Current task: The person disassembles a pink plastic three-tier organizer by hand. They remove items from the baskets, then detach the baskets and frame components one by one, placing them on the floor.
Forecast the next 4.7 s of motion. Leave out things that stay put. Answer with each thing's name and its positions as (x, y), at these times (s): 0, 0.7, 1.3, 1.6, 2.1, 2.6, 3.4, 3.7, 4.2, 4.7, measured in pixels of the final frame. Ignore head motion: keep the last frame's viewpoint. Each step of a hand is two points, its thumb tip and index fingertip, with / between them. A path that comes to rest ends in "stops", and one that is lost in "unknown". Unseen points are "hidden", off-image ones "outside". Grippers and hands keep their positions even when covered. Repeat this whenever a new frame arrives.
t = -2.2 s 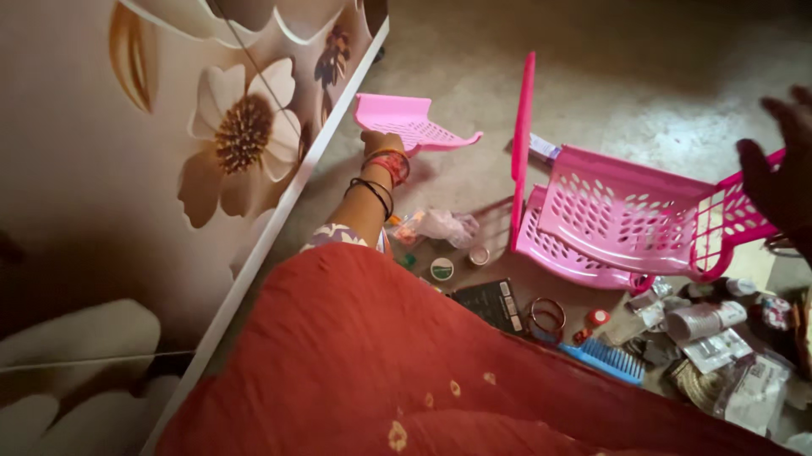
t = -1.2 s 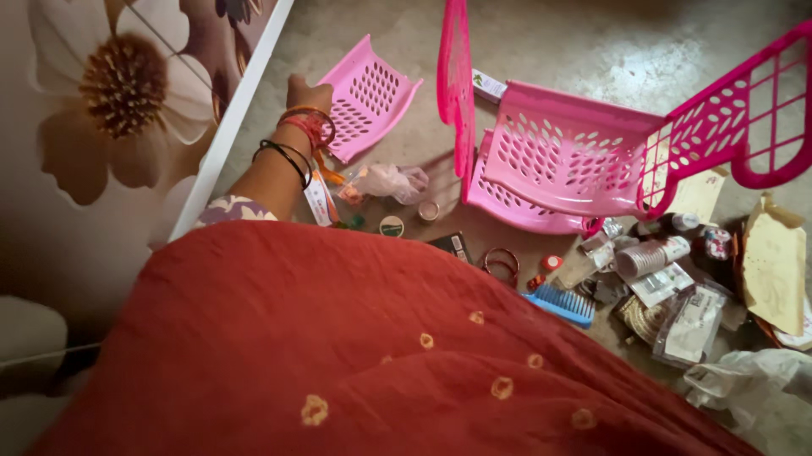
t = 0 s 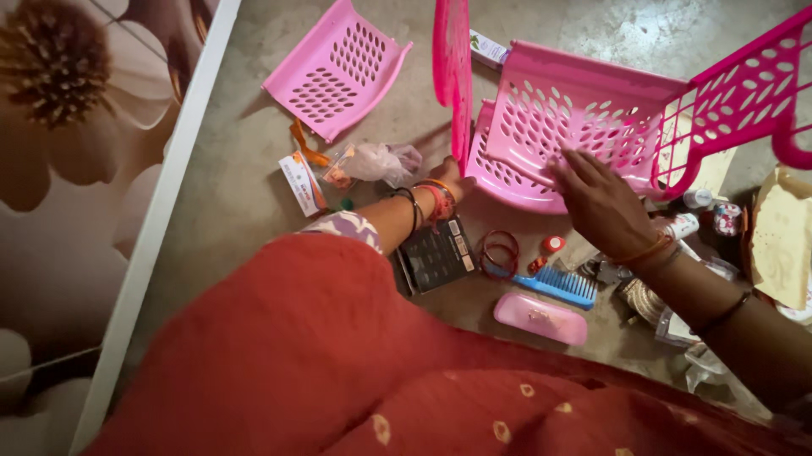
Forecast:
light pink perforated basket: (581, 120) (581, 120) (592, 113) (604, 79) (602, 74) (592, 75) (624, 53) (620, 47) (589, 73) (588, 71)
light pink perforated basket: (514, 180) (521, 181) (530, 175) (541, 156) (538, 153) (534, 155) (536, 137) (523, 135) (528, 165) (528, 161)
dark pink lattice side panel: (454, 70) (445, 79) (456, 65) (470, 53) (423, 40) (443, 33) (486, 28) (487, 36) (455, 50) (466, 56)
dark pink lattice side panel: (736, 101) (736, 101) (721, 92) (729, 73) (742, 65) (735, 55) (741, 62) (699, 63) (662, 67) (652, 64)
left hand: (471, 181)/(454, 167) (459, 167)/(457, 165) (457, 163)/(454, 158) (460, 159)/(455, 141) (454, 146)/(451, 143) (452, 147)/(451, 139) (467, 111)/(456, 106) (482, 90)/(464, 95) (482, 130)/(463, 125) (479, 133)/(471, 111)
right hand: (558, 187)/(548, 162) (503, 205)/(501, 185) (517, 203)/(513, 187) (520, 200)/(516, 185) (518, 199)/(519, 190) (518, 197)/(517, 189) (527, 185)/(524, 176) (547, 165)/(544, 157) (543, 149)/(543, 140) (518, 168)/(526, 134)

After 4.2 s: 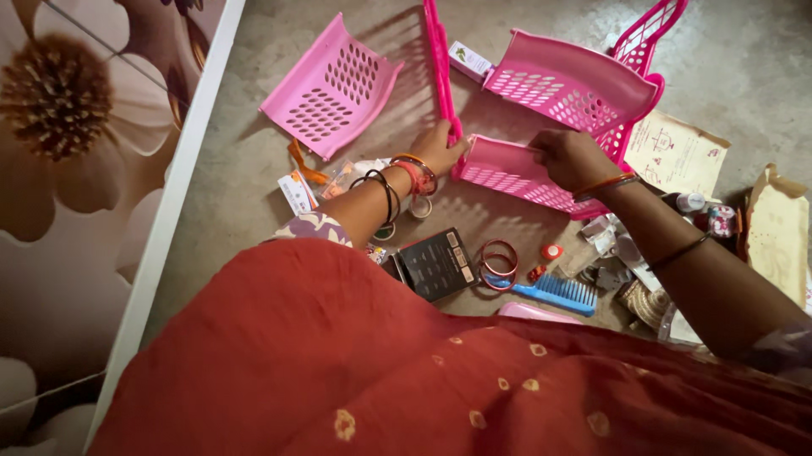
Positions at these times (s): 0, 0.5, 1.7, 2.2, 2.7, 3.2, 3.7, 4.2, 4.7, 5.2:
light pink perforated basket: (571, 82) (572, 81) (584, 74) (591, 71) (581, 73) (583, 67) (578, 70) (577, 66) stops
light pink perforated basket: (520, 172) (520, 168) (536, 163) stops
dark pink lattice side panel: (439, 66) (453, 71) (488, 70) (494, 69) (492, 68) (491, 66) (468, 60) (488, 60) (481, 58) (451, 51)
dark pink lattice side panel: (637, 76) (633, 73) (647, 59) (650, 56) (640, 53) (642, 43) (640, 52) (635, 47) (633, 47) (652, 46)
left hand: (473, 139)/(454, 136) (471, 143)/(462, 122) (476, 170)/(481, 138) (484, 164)/(485, 140) (481, 166)/(483, 141) (484, 166)/(484, 147) (483, 163)/(483, 144) (484, 162)/(487, 145) (481, 162)/(477, 144) (488, 151)/(478, 135)
right hand: (533, 156)/(533, 147) (510, 176)/(516, 143) (541, 175)/(547, 130) (542, 175)/(548, 130) (541, 178)/(539, 129) (543, 177)/(541, 124) (540, 175)/(547, 132) (544, 174)/(551, 130) (543, 173)/(549, 128) (540, 167)/(555, 123)

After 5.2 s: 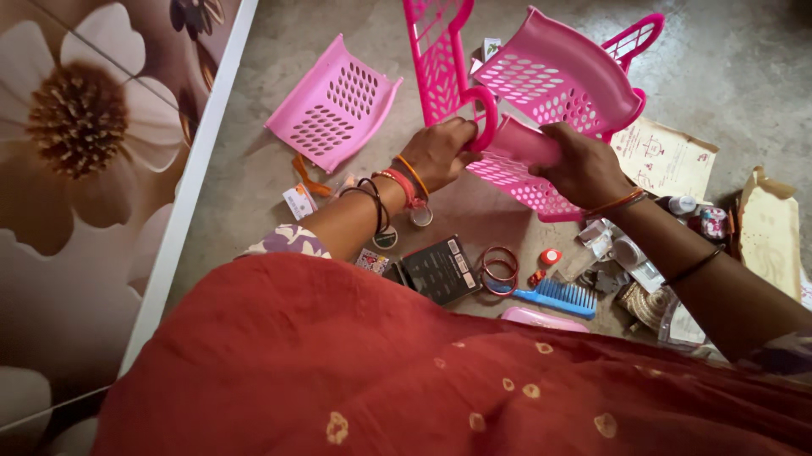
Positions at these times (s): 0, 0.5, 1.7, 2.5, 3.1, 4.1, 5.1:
light pink perforated basket: (558, 73) (554, 73) (545, 91) (540, 95) (549, 86) (556, 15) (590, 74)
light pink perforated basket: (527, 167) (529, 168) (531, 181) (531, 185) (533, 178) (592, 112) (615, 70)
dark pink lattice side panel: (441, 66) (452, 66) (440, 80) (443, 76) (412, 73) (444, 62) (440, 69)
dark pink lattice side panel: (628, 57) (607, 43) (595, 54) (590, 53) (602, 41) (662, 40) (740, 59)
left hand: (480, 158)/(470, 144) (479, 168)/(471, 151) (480, 189)/(491, 144) (473, 189)/(481, 155) (479, 182)/(491, 126) (484, 128)/(478, 104) (503, 125)/(489, 107)
right hand: (531, 173)/(542, 131) (542, 174)/(545, 130) (542, 192)/(533, 148) (543, 195)/(534, 151) (550, 188)/(542, 143) (545, 139)/(554, 111) (551, 125)/(531, 119)

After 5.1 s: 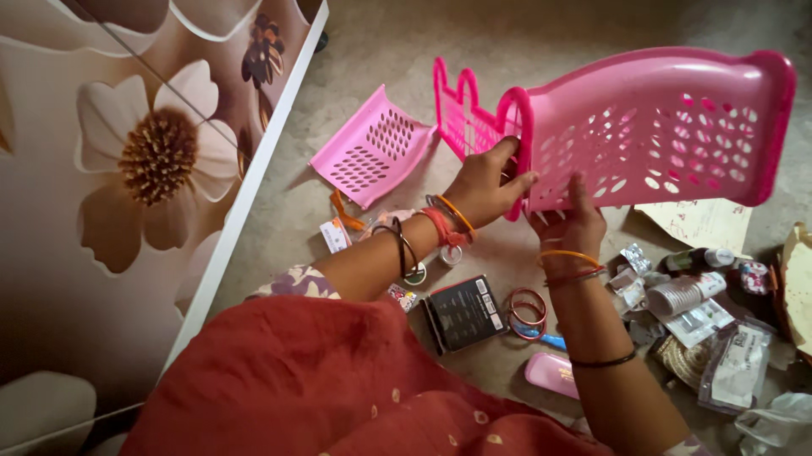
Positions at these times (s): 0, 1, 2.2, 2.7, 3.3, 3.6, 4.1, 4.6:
light pink perforated basket: (622, 133) (595, 97) (603, 150) (609, 131) (616, 119) (613, 117) (614, 121) (576, 106)
light pink perforated basket: (647, 130) (621, 179) (567, 237) (564, 238) (563, 238) (559, 230) (556, 235) (539, 219)
dark pink lattice side panel: (480, 124) (478, 117) (526, 121) (537, 102) (544, 88) (542, 83) (595, 85) (618, 98)
dark pink lattice side panel: (771, 127) (714, 173) (652, 175) (653, 159) (658, 154) (654, 139) (562, 205) (495, 255)
left hand: (537, 176)/(524, 159) (524, 178)/(508, 176) (516, 217)/(510, 204) (538, 189)/(523, 169) (549, 179)/(532, 164) (545, 183)/(526, 170) (536, 206)/(530, 150) (550, 171)/(533, 121)
right hand: (584, 178)/(563, 171) (557, 216)/(543, 217) (512, 222)/(553, 188) (523, 190)/(573, 161) (534, 182)/(580, 147) (531, 188)/(579, 151) (554, 186)/(618, 172) (609, 205)/(623, 187)

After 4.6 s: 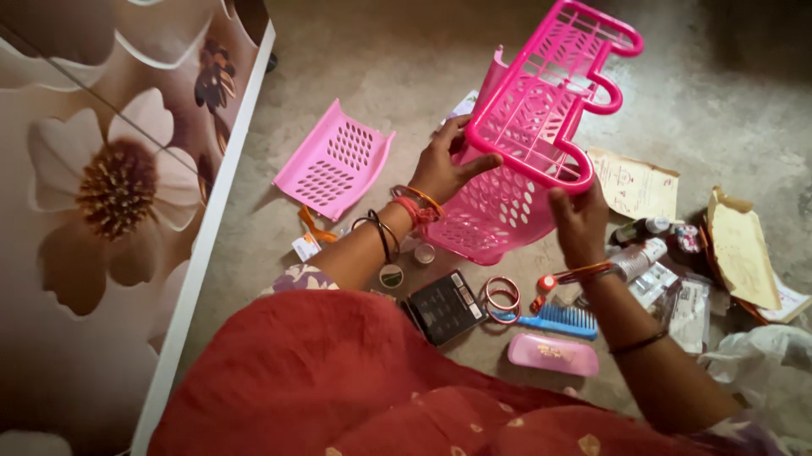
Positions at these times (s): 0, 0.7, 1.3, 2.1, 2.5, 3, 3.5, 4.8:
light pink perforated basket: (514, 101) (513, 115) (496, 94) (502, 97) (512, 100) (504, 105) (503, 95) (493, 44)
light pink perforated basket: (495, 209) (488, 218) (504, 213) (505, 216) (509, 218) (504, 219) (499, 202) (486, 153)
dark pink lattice side panel: (549, 91) (541, 110) (547, 96) (547, 98) (626, 66) (626, 66) (626, 66) (612, 63)
dark pink lattice side panel: (459, 248) (447, 250) (444, 163) (447, 147) (447, 136) (454, 134) (479, 163) (455, 113)
left hand: (498, 163)/(477, 119) (499, 175)/(478, 124) (518, 167)/(487, 118) (521, 165)/(487, 113) (532, 203)/(502, 143) (512, 210)/(488, 165) (483, 197)/(488, 158) (456, 166)/(469, 137)
right hand: (555, 188)/(565, 171) (566, 201)/(552, 195) (577, 191)/(576, 170) (579, 185)/(576, 176) (620, 173)/(584, 188) (601, 167)/(567, 179) (593, 158)/(608, 144) (582, 129)/(588, 119)

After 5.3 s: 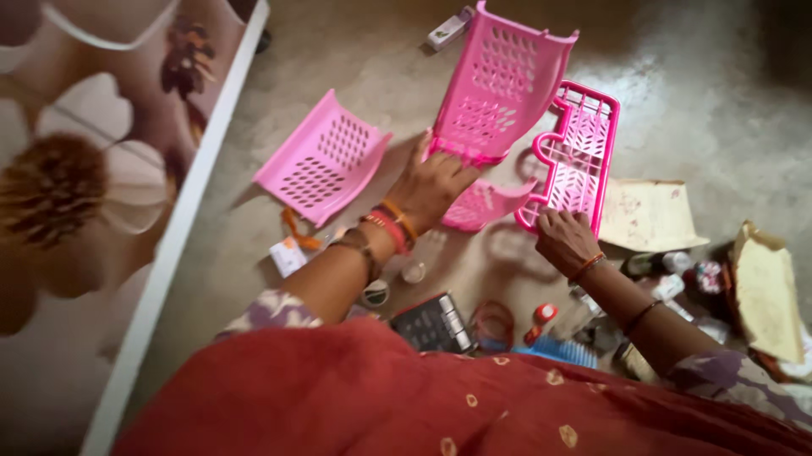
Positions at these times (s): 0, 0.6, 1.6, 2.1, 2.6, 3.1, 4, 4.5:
light pink perforated basket: (501, 86) (516, 108) (505, 145) (512, 158) (547, 164) (557, 183) (572, 210) (509, 123)
light pink perforated basket: (480, 200) (454, 202) (484, 224) (491, 240) (503, 241) (505, 253) (483, 262) (503, 262)
dark pink lattice side panel: (575, 158) (530, 224) stops
dark pink lattice side panel: (459, 155) (442, 154) (435, 123) (435, 146) (470, 138) (492, 129) (531, 136) (417, 154)
left hand: (459, 179)/(474, 169) (421, 191)/(402, 154) (409, 200)/(411, 167) (426, 224)/(424, 184) (429, 211)/(434, 181) (422, 216)/(433, 178) (416, 191)/(425, 162) (380, 165)/(384, 154)
right hand: (546, 235)/(546, 221) (468, 190)/(476, 190) (518, 204)/(544, 156) (443, 245)/(437, 196) (451, 237)/(448, 191) (447, 242)/(449, 193) (442, 227)/(452, 179) (447, 240)/(455, 193)

